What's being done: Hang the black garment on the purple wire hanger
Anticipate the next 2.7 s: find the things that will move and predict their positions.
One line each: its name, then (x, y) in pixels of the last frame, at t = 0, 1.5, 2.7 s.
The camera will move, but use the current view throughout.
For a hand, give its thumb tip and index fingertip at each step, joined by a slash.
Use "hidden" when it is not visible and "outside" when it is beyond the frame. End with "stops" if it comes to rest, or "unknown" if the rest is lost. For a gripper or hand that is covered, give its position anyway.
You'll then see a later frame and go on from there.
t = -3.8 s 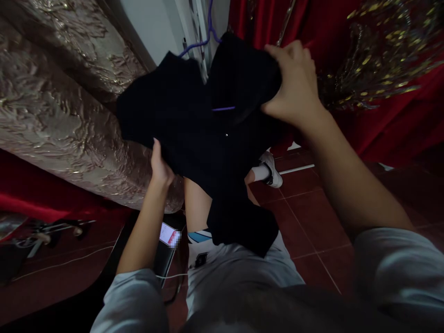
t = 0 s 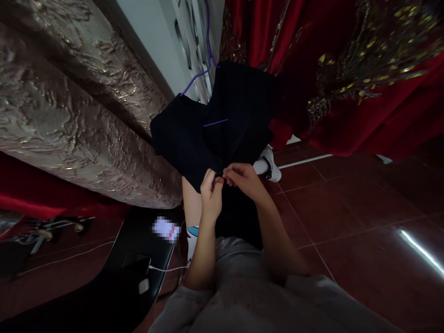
black garment: (219, 130) (223, 126) (234, 180)
right hand: (224, 172)/(224, 178) (208, 165)/(213, 173) (241, 160)/(237, 156)

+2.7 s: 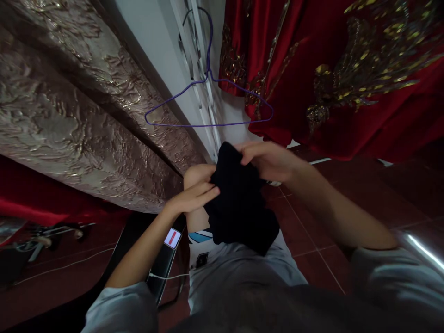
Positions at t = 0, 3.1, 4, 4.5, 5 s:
black garment: (237, 185) (206, 197) (212, 138) (196, 132) (200, 138)
purple wire hanger: (210, 93) (186, 164) (195, 90) (194, 84) (194, 84)
left hand: (220, 184)/(214, 188) (192, 188)/(199, 179) (203, 162)/(200, 140) (214, 175)/(195, 167) (219, 182)/(216, 173)
right hand: (244, 166)/(240, 161) (235, 175)/(219, 158) (281, 93)/(276, 108) (227, 173)/(230, 180) (223, 175)/(223, 186)

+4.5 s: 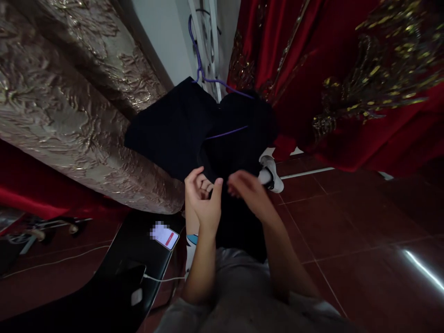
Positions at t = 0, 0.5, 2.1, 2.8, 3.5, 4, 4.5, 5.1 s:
black garment: (205, 134) (207, 141) (250, 126) (245, 169) (245, 192) (222, 178) (218, 187) (216, 173)
purple wire hanger: (205, 87) (205, 87) (205, 87) (205, 87) (205, 87) (205, 87) (205, 87) (218, 99)
left hand: (220, 179)/(201, 169) (223, 185)/(220, 176) (161, 140)/(164, 150) (206, 175)/(205, 175) (235, 186)/(236, 198) (181, 180)/(177, 172) (187, 197)/(189, 202) (173, 130)/(177, 129)
right hand: (233, 177)/(235, 184) (227, 179)/(227, 190) (216, 167)/(217, 179) (235, 173)/(240, 184) (235, 179)/(234, 174) (245, 159)/(249, 160) (222, 136)/(227, 143) (240, 139)/(250, 149)

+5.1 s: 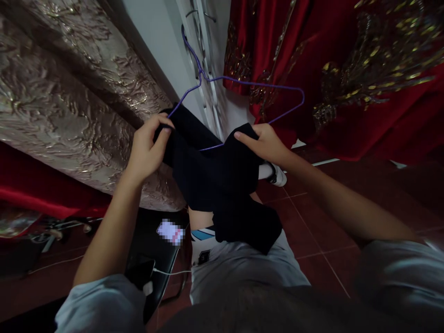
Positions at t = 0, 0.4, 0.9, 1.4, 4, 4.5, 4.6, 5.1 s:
black garment: (214, 168) (237, 141) (261, 164) (252, 172) (223, 141) (227, 132) (229, 130) (208, 142)
purple wire hanger: (212, 94) (212, 86) (224, 81) (225, 76) (195, 81) (192, 79) (191, 75) (153, 91)
left hand: (169, 129)/(172, 127) (167, 110)/(170, 114) (222, 142)/(221, 131) (237, 179)/(240, 176) (166, 136)/(166, 132) (175, 132)/(166, 118) (177, 131)/(168, 113) (147, 108)/(156, 106)
right hand: (236, 134)/(248, 143) (290, 108)/(299, 78) (265, 115)/(263, 113) unknown

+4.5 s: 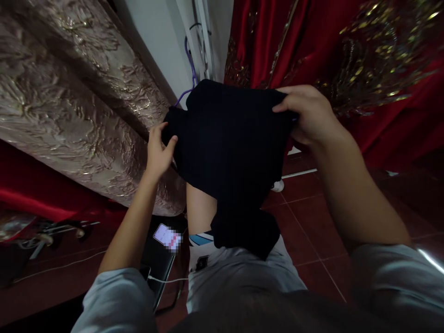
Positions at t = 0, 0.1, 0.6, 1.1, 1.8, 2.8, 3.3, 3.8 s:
black garment: (228, 139) (229, 137) (209, 147) (194, 178) (234, 143) (228, 143) (221, 144) (220, 145)
purple wire hanger: (196, 89) (194, 85) (158, 99) (160, 169) (241, 91) (219, 100) stops
left hand: (177, 137)/(169, 123) (180, 136)/(171, 119) (153, 114)/(160, 113) (170, 183)/(167, 181) (193, 152)/(195, 135) (211, 180)/(215, 173) (222, 184)/(219, 180) (217, 185)/(210, 178)
right hand: (274, 109)/(269, 104) (281, 107)/(277, 99) (238, 121)/(226, 114) (227, 185)/(209, 155) (312, 112)/(312, 126) (287, 120)/(285, 120) (223, 176)/(226, 191) (226, 178)/(230, 192)

